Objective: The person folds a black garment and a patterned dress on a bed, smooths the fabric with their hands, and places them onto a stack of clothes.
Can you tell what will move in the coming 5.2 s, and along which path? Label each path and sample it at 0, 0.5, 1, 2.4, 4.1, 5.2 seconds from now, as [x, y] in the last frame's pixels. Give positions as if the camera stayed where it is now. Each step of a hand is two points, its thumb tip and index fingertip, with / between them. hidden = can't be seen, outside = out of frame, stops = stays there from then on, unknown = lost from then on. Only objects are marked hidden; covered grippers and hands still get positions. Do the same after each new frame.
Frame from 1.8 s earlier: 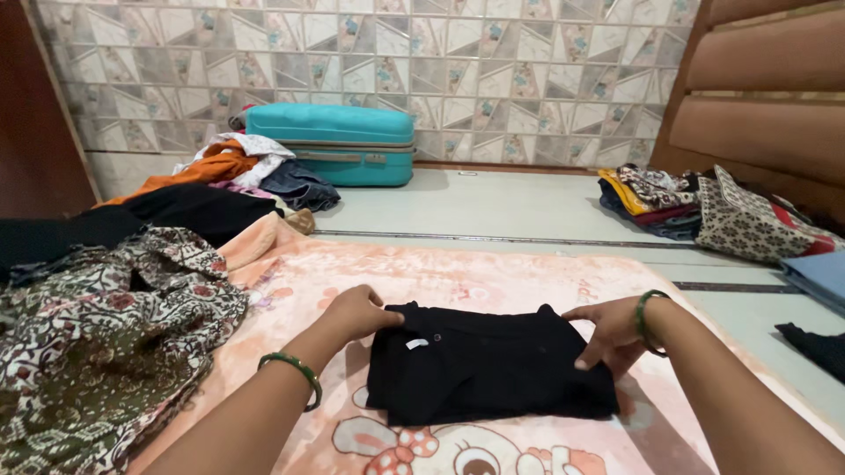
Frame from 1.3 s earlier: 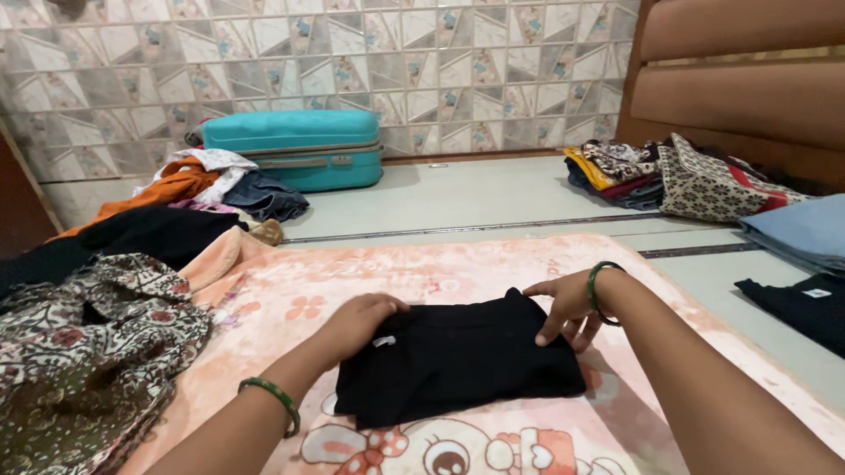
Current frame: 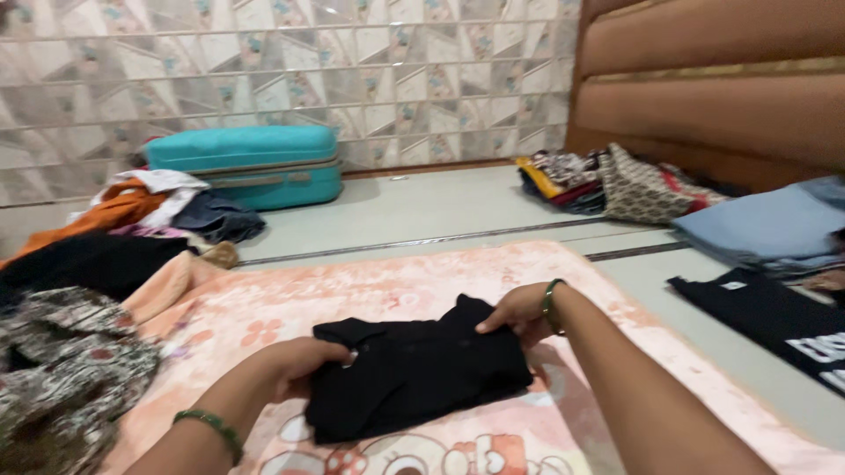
black buttoned garment: [416, 369] [446, 336] [781, 298] outside hidden hidden
green and white patterned dress: [66, 383] [66, 383] [66, 383] [66, 383] [66, 383] [366, 363]
left hand: [351, 356]/[351, 364] [377, 317]/[377, 322] [638, 255]/[633, 256] outside [130, 370]/[120, 341] [107, 346]/[89, 336]
right hand: [484, 329]/[484, 338] [528, 302]/[527, 298] outside/[842, 314] outside [367, 333]/[362, 292] [457, 298]/[467, 271]

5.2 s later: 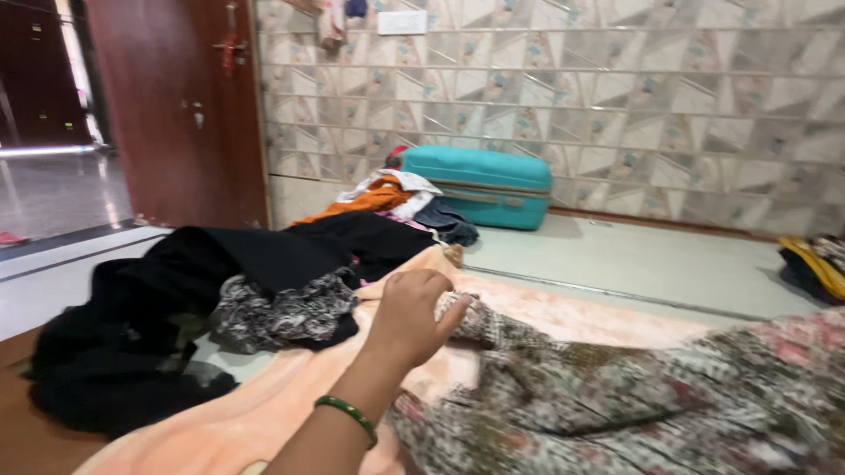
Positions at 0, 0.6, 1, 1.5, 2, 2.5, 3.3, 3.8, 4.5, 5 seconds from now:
green and white patterned dress: [621, 402] outside outside [750, 470] [719, 464] [715, 466] [713, 455] [671, 436] [670, 447] [669, 423]
left hand: [468, 303]/[450, 291] [552, 458]/[549, 422] [543, 454]/[544, 446] outside/[573, 419] outside/[576, 440] [556, 429]/[563, 418] [533, 454]/[548, 407] [462, 347]/[470, 333] outside [513, 371]/[522, 361]
right hand: [773, 377]/[784, 351] outside/[736, 465] outside/[713, 461] outside/[639, 433] outside/[629, 413] outside/[619, 407] outside outside outside outside

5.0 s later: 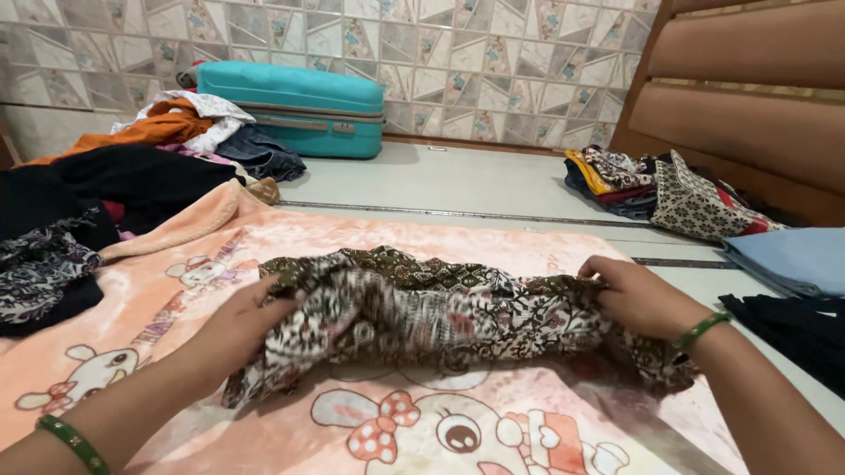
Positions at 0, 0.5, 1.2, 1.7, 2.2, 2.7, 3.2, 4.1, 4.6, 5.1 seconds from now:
green and white patterned dress: [449, 317] [438, 313] [439, 278] [470, 179] [482, 304] [486, 339] [466, 319] [473, 298] [480, 296] [496, 296]
left hand: [294, 303]/[312, 290] [276, 344]/[289, 281] [259, 185]/[258, 159] [252, 181]/[278, 134] [260, 410]/[310, 369] [224, 450]/[225, 450] [253, 375]/[251, 365] [319, 255]/[311, 239] [412, 204]/[409, 186] [448, 316]/[462, 306]
right hand: [603, 301]/[582, 283] [592, 336]/[559, 292] [614, 238]/[595, 222] [694, 199]/[668, 188] [707, 401]/[690, 373] [788, 420]/[747, 393] [660, 361]/[631, 338] [528, 267]/[537, 249] stops

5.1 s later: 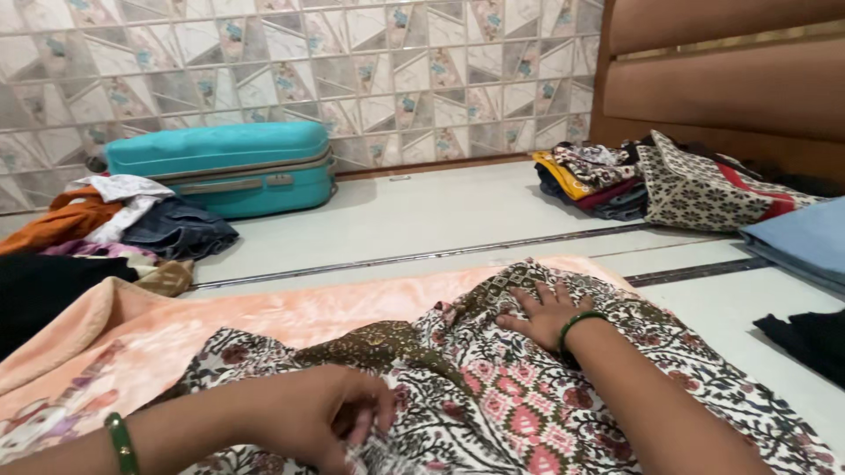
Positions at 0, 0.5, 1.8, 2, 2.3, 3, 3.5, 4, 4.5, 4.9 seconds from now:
green and white patterned dress: [456, 383] [445, 381] [434, 379] [444, 382] [446, 384] [441, 375] [436, 393] outside outside [421, 425]
left hand: outside/[371, 445] [266, 268]/[250, 258] [338, 355]/[321, 314] [340, 351]/[322, 312] [339, 351]/[322, 312] [301, 321]/[294, 284] [276, 364]/[282, 314] outside outside [105, 317]/[128, 321]
right hand: [498, 322]/[515, 288] [496, 322]/[514, 288] [455, 309]/[454, 283] [505, 311]/[508, 280] [548, 316]/[565, 287] [545, 315]/[562, 286] [542, 318]/[560, 283] [554, 312]/[558, 293] outside [705, 371]/[684, 329]

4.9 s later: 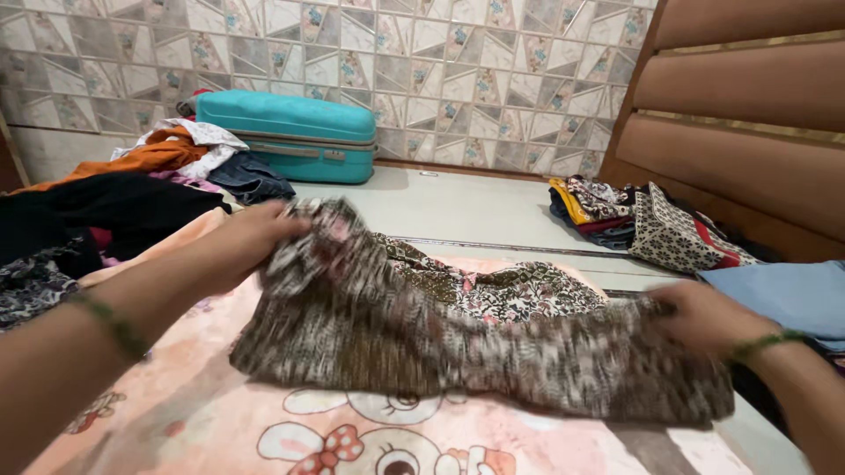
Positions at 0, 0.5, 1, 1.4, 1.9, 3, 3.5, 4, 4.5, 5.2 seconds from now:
green and white patterned dress: [469, 336] [472, 315] [474, 316] [466, 320] [466, 319] [466, 335] [457, 334] [432, 339] [436, 330] [453, 341]
left hand: [309, 226]/[312, 232] [370, 230]/[372, 240] [475, 346]/[475, 308] [382, 358]/[369, 318] [351, 369]/[348, 313] [297, 391]/[307, 375] [304, 375]/[300, 357] [309, 349]/[311, 328] [305, 359]/[311, 340] [325, 342]/[338, 317]
right hand: [650, 330]/[643, 307] [622, 313]/[628, 308] [518, 353]/[518, 312] [574, 368]/[588, 332] [598, 372]/[601, 329] [690, 379]/[677, 378] [616, 382]/[645, 394] [503, 305]/[513, 305] [441, 252]/[439, 244] [505, 319]/[520, 334]

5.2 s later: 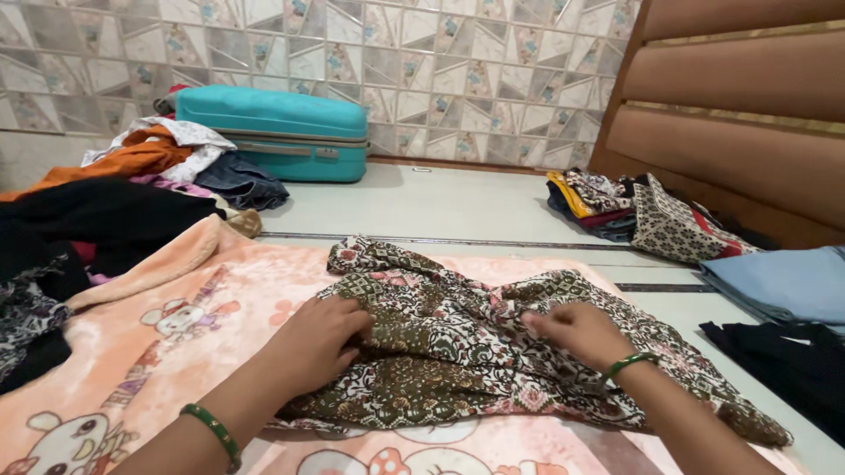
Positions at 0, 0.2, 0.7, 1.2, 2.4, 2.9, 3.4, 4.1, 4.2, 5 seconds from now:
green and white patterned dress: [482, 350] [483, 351] [489, 356] [482, 351] [484, 349] [499, 338] [494, 340] [506, 347] [507, 349] [496, 360]
left hand: [354, 358]/[367, 332] [367, 352]/[368, 342] [401, 396]/[392, 385] [410, 425]/[419, 366] [407, 407]/[411, 362] [423, 342]/[409, 333] [442, 286]/[454, 268] [497, 400]/[504, 383] [499, 408]/[500, 387] [481, 411]/[470, 395]
right hand: [530, 324]/[543, 338] [535, 319]/[544, 329] [552, 367]/[560, 347] [567, 393]/[572, 323] [485, 362]/[489, 322] [495, 354]/[497, 325] [493, 372]/[502, 327] [499, 377]/[517, 367] [501, 378]/[520, 372] [592, 330]/[559, 304]

